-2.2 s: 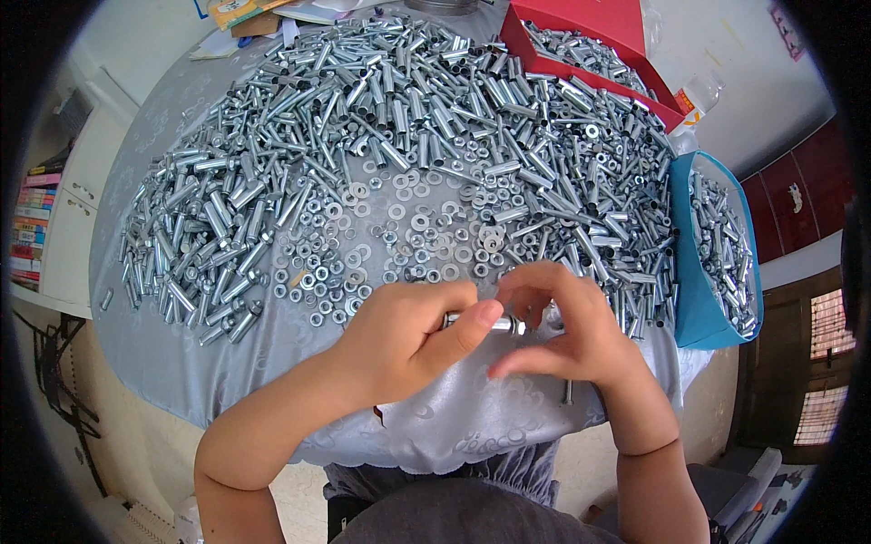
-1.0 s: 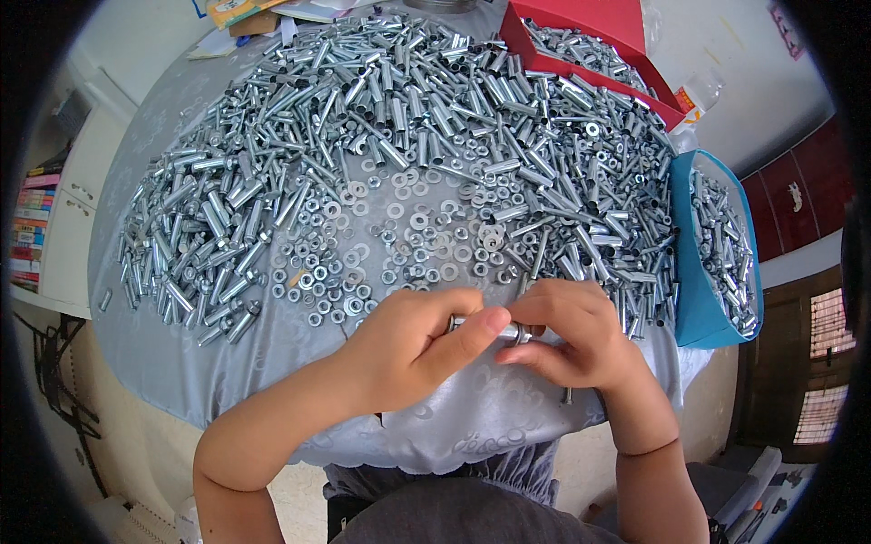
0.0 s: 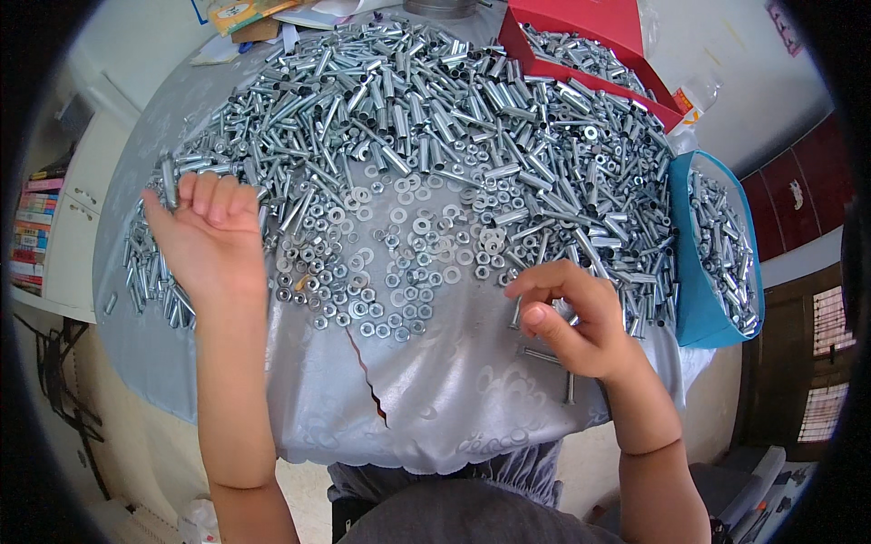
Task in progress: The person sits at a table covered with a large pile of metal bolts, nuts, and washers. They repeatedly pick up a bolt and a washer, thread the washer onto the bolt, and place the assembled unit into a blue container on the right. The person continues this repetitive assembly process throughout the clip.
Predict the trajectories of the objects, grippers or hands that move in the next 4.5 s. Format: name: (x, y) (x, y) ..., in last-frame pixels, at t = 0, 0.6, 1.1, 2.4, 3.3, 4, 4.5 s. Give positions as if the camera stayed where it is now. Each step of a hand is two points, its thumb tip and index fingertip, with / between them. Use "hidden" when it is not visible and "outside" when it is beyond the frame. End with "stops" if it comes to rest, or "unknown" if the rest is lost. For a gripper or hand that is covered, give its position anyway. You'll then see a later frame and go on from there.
silver anchor bolt with sleeve: hidden hidden hidden hidden hidden (528, 322) (476, 276)
left hand: (155, 182)/(193, 199) (236, 153)/(264, 186) (298, 152)/(316, 197) (321, 174)/(354, 218) (373, 219)/(406, 249) (497, 348)/(477, 316) (485, 312)/(482, 271)
right hand: (520, 315)/(515, 290) (528, 298)/(527, 287) (584, 232)/(593, 220) (603, 211)/(615, 192) (565, 295)/(596, 276) (537, 341)/(545, 311) (508, 327)/(494, 272)

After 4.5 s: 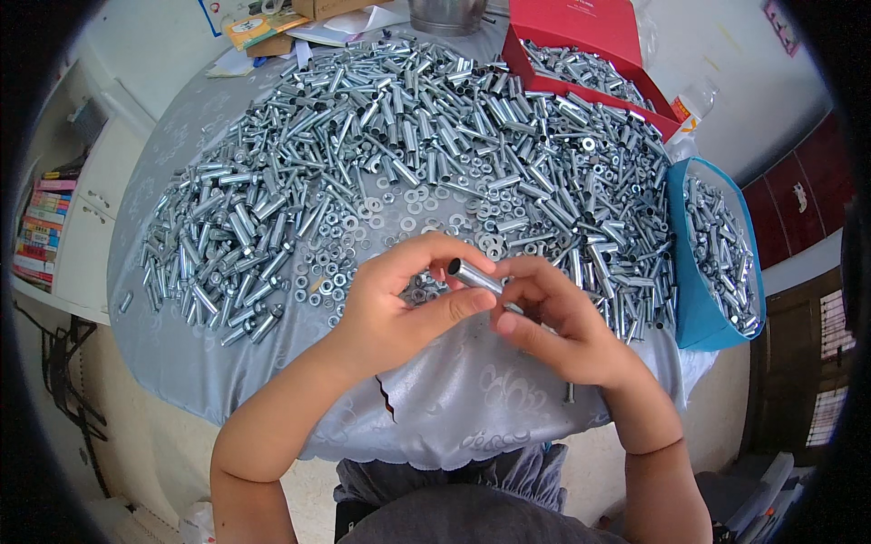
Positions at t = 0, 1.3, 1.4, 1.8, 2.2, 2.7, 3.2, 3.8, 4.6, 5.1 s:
silver anchor bolt with sleeve: (476, 277) (510, 330) (509, 330) (496, 323) (489, 323) (495, 321) (492, 316) (491, 324) (509, 336) (485, 306)
left hand: (485, 310)/(481, 272) (505, 350)/(503, 327) (507, 350)/(499, 329) (498, 350)/(496, 327) (501, 348)/(494, 316) (499, 340)/(500, 308) (483, 323)/(487, 299) (494, 344)/(494, 316) (501, 348)/(499, 327) (489, 317)/(461, 320)
right hand: (506, 325)/(494, 274) (537, 256)/(476, 294) (535, 256)/(474, 295) (533, 260)/(473, 291) (532, 266)/(476, 287) (517, 314)/(496, 270) (523, 295)/(509, 256) (538, 284)/(500, 259) (529, 295)/(488, 280) (523, 299)/(500, 284)

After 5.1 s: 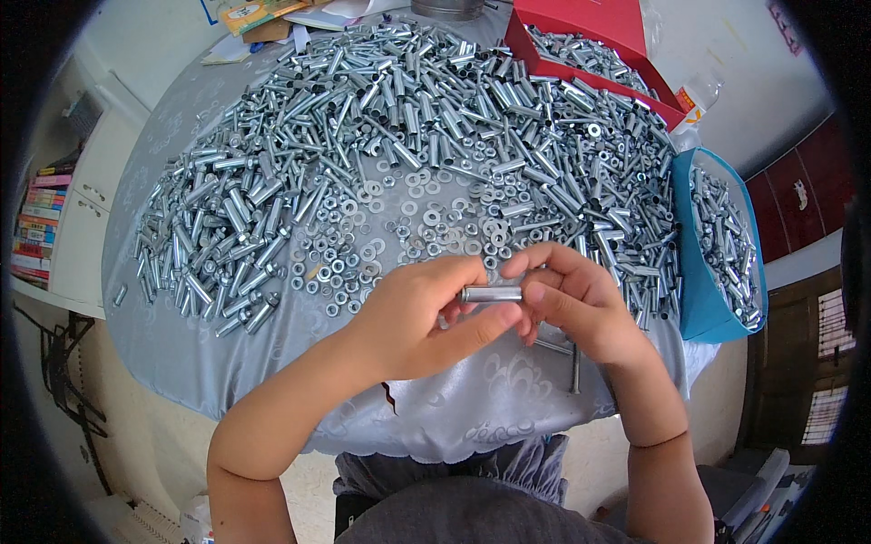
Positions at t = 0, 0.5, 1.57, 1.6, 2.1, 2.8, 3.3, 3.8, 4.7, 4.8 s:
silver anchor bolt with sleeve: (491, 294) (412, 210) (470, 248) (472, 250) (480, 261) (502, 280) (407, 227) (347, 177) (286, 151) (279, 148)
flat metal washer: hidden hidden (517, 259) (517, 259) (515, 265) (525, 281) (428, 223) (365, 162) (300, 125) (292, 120)
left hand: (496, 304)/(466, 308) (389, 177)/(378, 258) (451, 219)/(433, 281) (453, 221)/(434, 283) (467, 234)/(444, 293) (486, 243)/(465, 304) (381, 172)/(377, 267) (326, 144)/(326, 229) (269, 128)/(275, 210) (263, 127)/(271, 206)
right hand: (531, 286)/(507, 270) (539, 259)/(541, 232) (518, 267)/(515, 255) (518, 266)/(516, 255) (527, 261)/(517, 265) (526, 273)/(519, 268) (527, 264)/(528, 250) (535, 248)/(539, 240) (549, 237)/(544, 223) (547, 241)/(541, 221)

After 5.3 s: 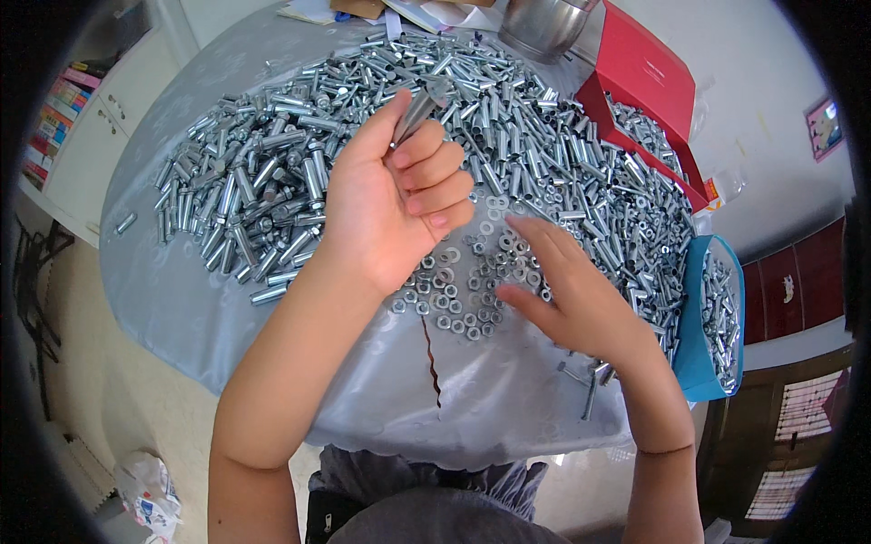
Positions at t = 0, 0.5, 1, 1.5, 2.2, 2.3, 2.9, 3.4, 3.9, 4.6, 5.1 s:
silver anchor bolt with sleeve: (415, 114) (382, 93) (367, 87) (352, 81) (363, 81) (370, 86) (381, 93) (393, 96) (404, 103) (447, 142) (459, 158)
flat metal washer: (437, 91) (398, 71) (381, 64) (363, 58) (378, 58) (386, 65) (398, 73) (410, 77) (422, 83) (469, 127) (481, 146)
bunch of loose nuts and washers: (455, 291) (455, 291) (455, 291) (435, 288) (440, 282) (436, 282) (427, 281) (448, 316) (446, 316) (475, 314) (475, 314)
left hand: (401, 94)/(393, 165) (370, 80)/(360, 138) unknown
right hand: (514, 286)/(521, 224) (417, 239)/(430, 167) (468, 313)/(468, 246) (403, 246)/(425, 177) (407, 221)/(426, 164) (421, 230)/(437, 180) (399, 289)/(404, 220) (462, 353)/(449, 293) (459, 361)/(448, 293) (526, 329)/(516, 303) (521, 336)/(498, 318)

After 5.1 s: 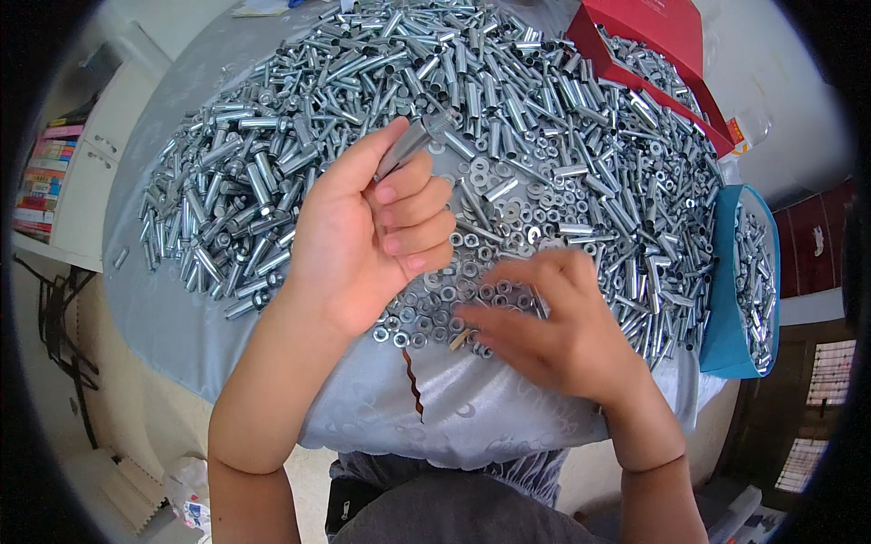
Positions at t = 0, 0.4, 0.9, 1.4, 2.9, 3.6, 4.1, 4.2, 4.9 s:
silver anchor bolt with sleeve: (385, 131) (403, 143) hidden hidden (496, 205) (550, 292) (542, 282) stops
flat metal washer: (410, 109) (428, 123) hidden hidden (530, 196) (572, 295) (565, 285) (568, 290) (565, 292)
small spring washer: hidden hidden hidden hidden (616, 258) (588, 295) (583, 292) (585, 292) (567, 293)
right hand: (509, 328)/(478, 309) (496, 360)/(475, 340) (740, 49)/(776, 37) (503, 258)/(497, 243) (607, 264)/(597, 264) (594, 286)/(578, 288) (593, 287)/(580, 292) (594, 286)/(581, 290) (559, 317)/(574, 282)

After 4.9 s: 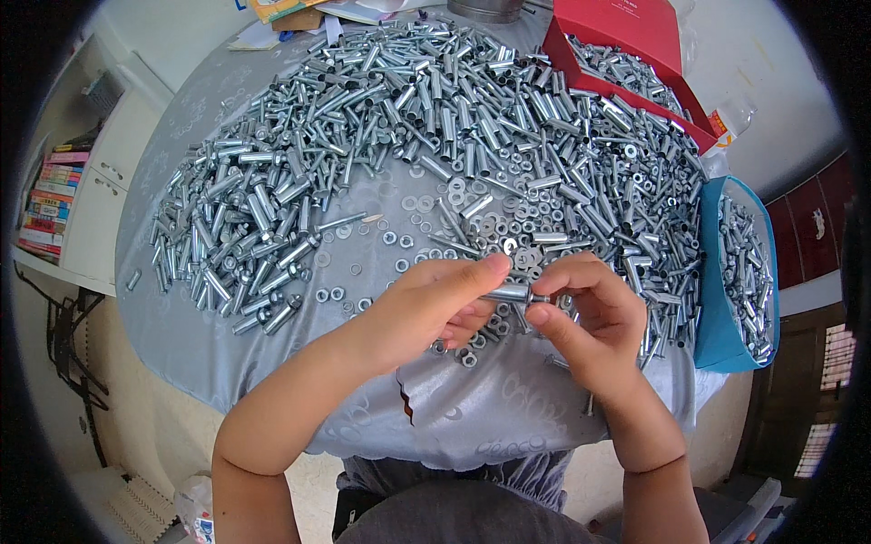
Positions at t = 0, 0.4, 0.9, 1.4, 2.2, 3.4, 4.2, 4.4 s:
silver anchor bolt with sleeve: (508, 292) (451, 230) (454, 226) (474, 249) (513, 298) (509, 295) (512, 302) (518, 307)
flat metal washer: (529, 295) (477, 223) (480, 219) (500, 248) (531, 304) (526, 301) (530, 307) (536, 313)
silver hex nut: hidden hidden hidden (527, 300) (540, 308) (534, 305) (536, 310) (542, 315)
left hand: (501, 247)/(472, 308) (430, 192)/(403, 266) (435, 191)/(410, 261) (463, 213)/(431, 275) (505, 271)/(485, 316) (500, 261)/(478, 317) (504, 274)/(498, 318) (511, 277)/(499, 321)
right hand: (528, 319)/(539, 285) (500, 349)/(485, 317) (483, 354)/(473, 332) (513, 321)/(527, 290) (524, 311)/(535, 297) (521, 339)/(539, 275) (512, 341)/(529, 302) (519, 343)/(529, 305)

